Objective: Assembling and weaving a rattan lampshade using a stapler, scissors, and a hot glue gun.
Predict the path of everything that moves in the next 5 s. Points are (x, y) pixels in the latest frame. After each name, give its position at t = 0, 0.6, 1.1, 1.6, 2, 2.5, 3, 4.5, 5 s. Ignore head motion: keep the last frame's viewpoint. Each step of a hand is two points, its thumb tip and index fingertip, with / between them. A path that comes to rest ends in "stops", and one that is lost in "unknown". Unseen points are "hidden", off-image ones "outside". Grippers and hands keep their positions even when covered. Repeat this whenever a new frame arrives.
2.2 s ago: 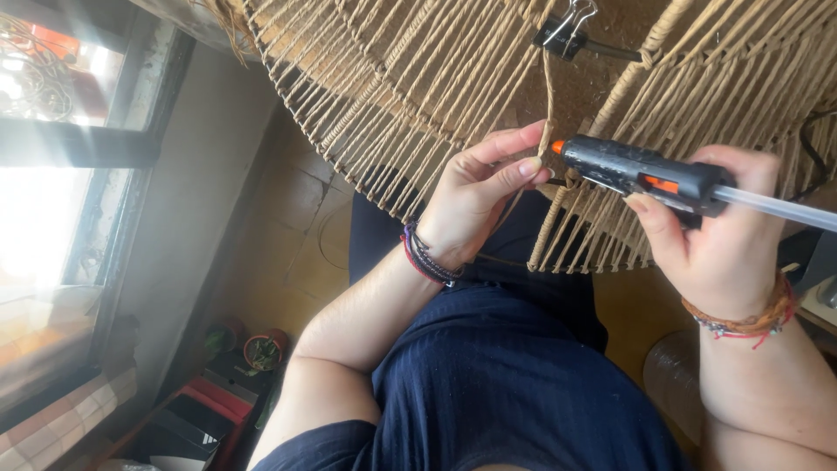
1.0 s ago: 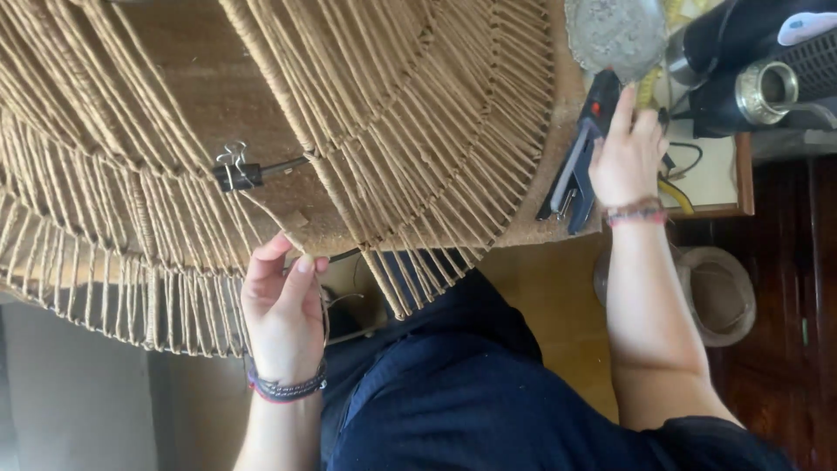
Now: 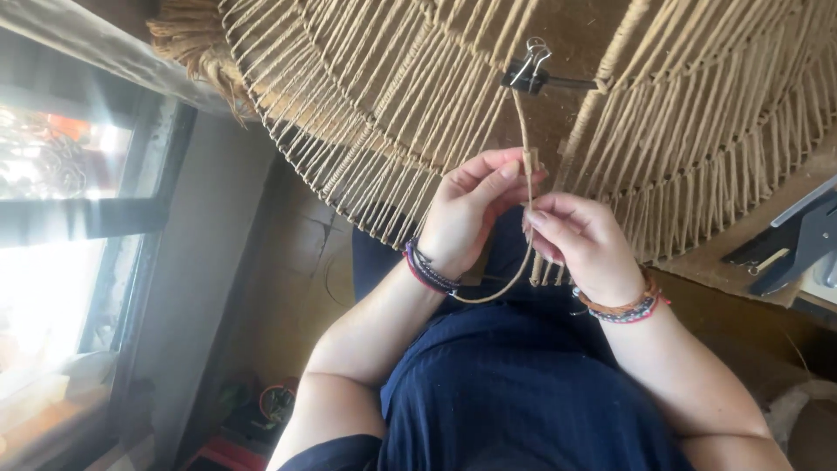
long tan weaving cord: (530, 190) (554, 181) (558, 184) (555, 187) (551, 198) (531, 194) (501, 140) (478, 147) (433, 183)
left hand: (517, 165)/(527, 151) (546, 150)/(572, 135) (546, 151)/(559, 151) (539, 154)/(543, 114) (526, 147)/(549, 118) (530, 139)/(526, 188) (496, 146)/(514, 186) (451, 205)/(476, 157) (521, 162)/(510, 154)
right hand: (533, 211)/(523, 223) (556, 209)/(540, 221) (565, 205)/(563, 227) (563, 208)/(556, 220) (557, 209)/(547, 219) (539, 216)/(528, 225) (565, 66)/(577, 38) (512, 75)/(529, 61) (529, 52)/(527, 53)

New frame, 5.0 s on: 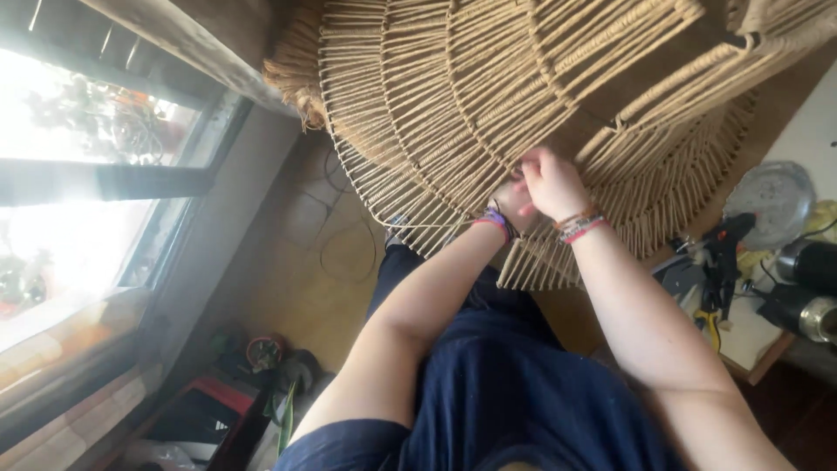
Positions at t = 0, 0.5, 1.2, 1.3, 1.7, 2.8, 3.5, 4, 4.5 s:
long tan weaving cord: (451, 225) (506, 191) (520, 182) (522, 179) (566, 126) (544, 211) (505, 262) (510, 263) (499, 238)
left hand: (506, 221)/(500, 212) (508, 245)/(507, 213) (526, 242)/(534, 212) (520, 248)/(525, 215) (594, 124)/(602, 106) (529, 240)/(527, 241) (517, 219)/(524, 236) (515, 229)/(510, 241) (500, 248)/(496, 221)
right hand: (521, 170)/(520, 166) (513, 169)/(514, 175) (533, 160)/(539, 155) (540, 149)/(548, 148) (576, 130)/(567, 129) (614, 113)/(564, 131) (504, 270)/(506, 278) (510, 284)/(499, 287) (532, 244)/(517, 226)

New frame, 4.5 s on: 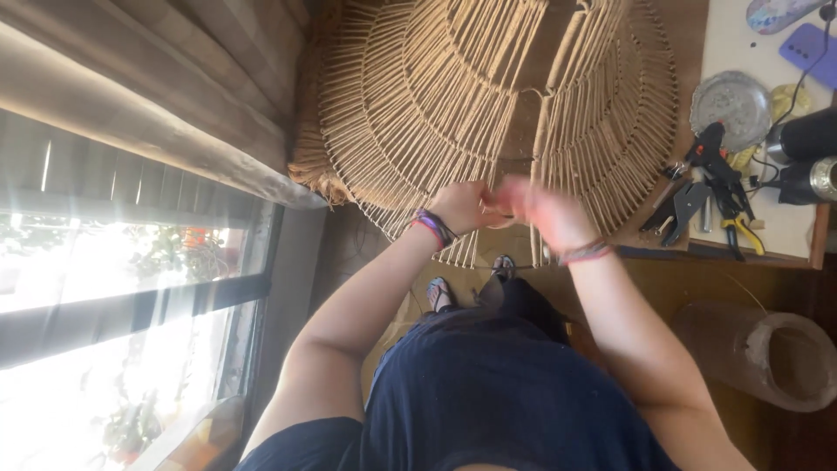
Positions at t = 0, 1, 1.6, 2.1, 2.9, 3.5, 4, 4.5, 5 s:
long tan weaving cord: (501, 209) (511, 173) (483, 234) (494, 226) (490, 240) (502, 233) (497, 215) (508, 232) (503, 219)
left hand: (505, 216)/(494, 200) (495, 209)/(489, 199) (491, 182)/(504, 206) (499, 187)/(502, 203) (493, 173)/(497, 211) (482, 195)/(504, 200) (507, 199)/(492, 209) (498, 222)/(480, 208) (491, 222)/(471, 199)
right hand: (526, 201)/(510, 195) (544, 189)/(518, 191) (508, 280)/(510, 295) (508, 263)/(505, 260) (508, 262)/(507, 268) (513, 280)/(511, 285) (545, 128)/(513, 127) (529, 186)/(504, 182) (541, 182)/(528, 182)

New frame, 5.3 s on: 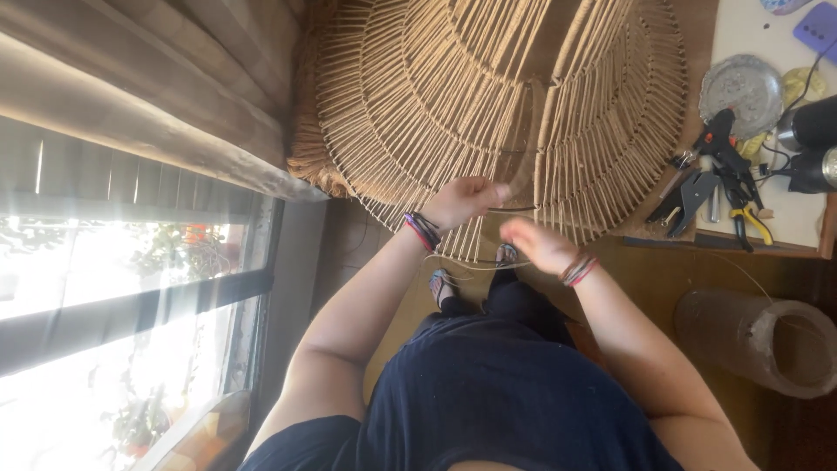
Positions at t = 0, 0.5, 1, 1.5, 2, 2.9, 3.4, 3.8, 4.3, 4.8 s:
long tan weaving cord: (504, 196) (492, 234) (488, 172) (508, 116) (523, 101) (502, 129) (471, 199) (520, 99) (529, 69) (527, 77)
left hand: (496, 193)/(496, 202) (501, 209)/(486, 201) (481, 173)/(481, 180) (501, 138)/(516, 158) (514, 103)/(533, 125) (474, 173)/(487, 144) (528, 142)/(530, 104) (530, 143)/(531, 148) outside outside
right hand: (512, 232)/(506, 242) (536, 197)/(507, 189) (547, 136)/(571, 116) (521, 104)/(534, 86) (521, 73)/(521, 73) (528, 81)/(527, 75) (546, 74)/(541, 76) (534, 63)/(523, 68) (550, 9)/(540, 37) (547, 15)/(541, 24)

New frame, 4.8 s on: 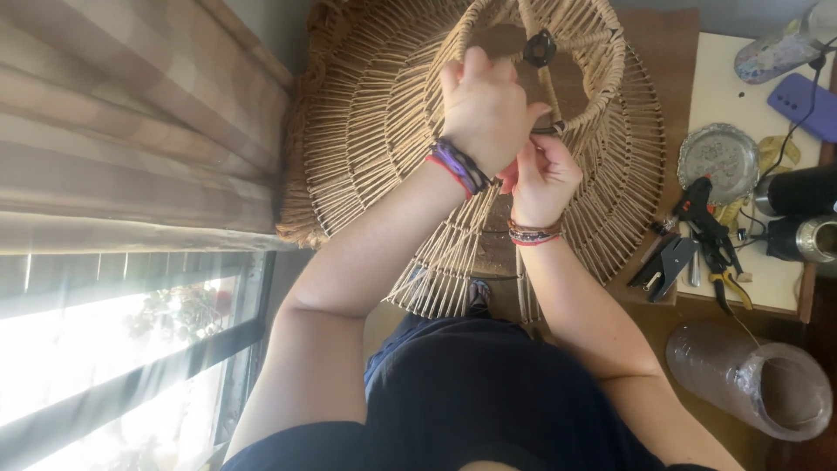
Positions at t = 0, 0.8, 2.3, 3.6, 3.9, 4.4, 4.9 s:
long tan weaving cord: (504, 190) (505, 187) (528, 239) (552, 221) (505, 277) (505, 300) (489, 282)
left hand: (546, 102)/(510, 112) (533, 101)/(503, 114) (507, 275)/(499, 273) (496, 251)/(494, 233) (499, 261)/(489, 241) (504, 251)/(500, 239) (505, 242)/(507, 264)
right hand: (521, 138)/(515, 144) (523, 143)/(518, 151) (580, 142)/(583, 123) (539, 273)/(515, 260) (527, 239)/(511, 257) (554, 274)/(542, 303) (508, 314)/(515, 317)

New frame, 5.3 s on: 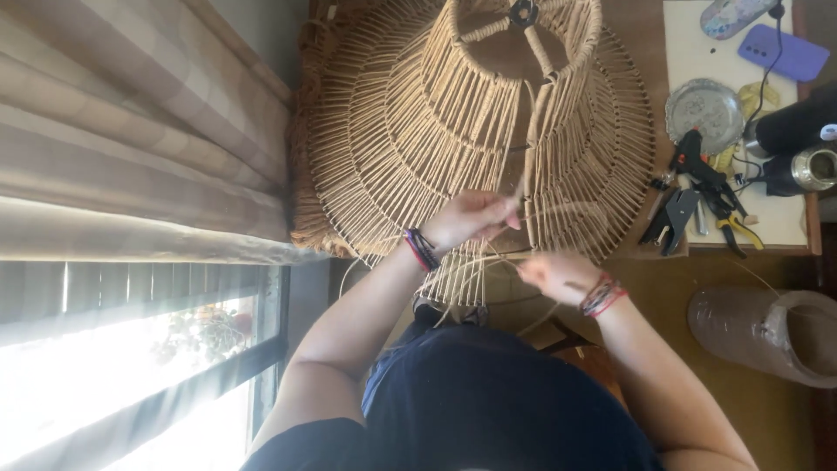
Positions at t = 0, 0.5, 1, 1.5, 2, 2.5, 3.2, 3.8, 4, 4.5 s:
long tan weaving cord: (504, 258) (535, 217) (510, 257) (532, 232) (516, 283) (506, 259) (507, 266) (511, 269) (530, 280) (495, 279)
left hand: (510, 208)/(514, 223) (505, 209)/(512, 225) (500, 200)/(514, 225) (508, 216)/(502, 217) (503, 229)/(494, 196) (507, 208)/(515, 208) (502, 221)/(501, 204) (506, 215)/(502, 208) (496, 206)/(489, 165) (521, 160)/(512, 114)
right hand: (525, 275)/(529, 278) (535, 264)/(542, 273) (521, 281)/(520, 292) (527, 249)/(522, 246) (547, 215)/(529, 208) (530, 271)/(521, 272) (559, 230)/(549, 260) (538, 244)/(526, 237) (576, 218)/(534, 207) (572, 141)/(569, 122)

